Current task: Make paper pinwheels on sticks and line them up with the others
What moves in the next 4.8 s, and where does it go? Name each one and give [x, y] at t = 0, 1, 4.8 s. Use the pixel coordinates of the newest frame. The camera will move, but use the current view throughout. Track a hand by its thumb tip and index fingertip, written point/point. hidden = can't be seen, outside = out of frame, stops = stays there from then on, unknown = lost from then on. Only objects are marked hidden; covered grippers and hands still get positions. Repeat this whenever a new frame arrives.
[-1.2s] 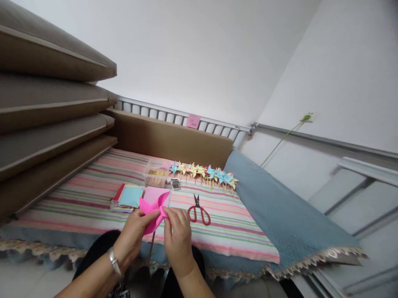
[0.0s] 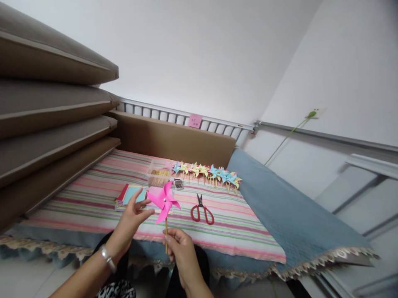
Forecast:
bright pink paper pinwheel: [165, 201] [159, 202] [192, 167]
left hand: [155, 207]/[146, 190] [157, 208]/[156, 207] unknown
right hand: [165, 235]/[163, 233] [161, 236]/[159, 236] [190, 180]/[191, 180]

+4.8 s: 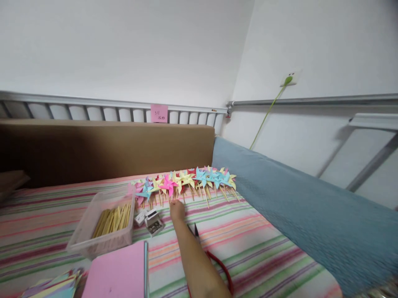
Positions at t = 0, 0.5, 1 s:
right hand: [170, 203]/[172, 201] [171, 206]/[173, 203] [143, 274]/[142, 272]

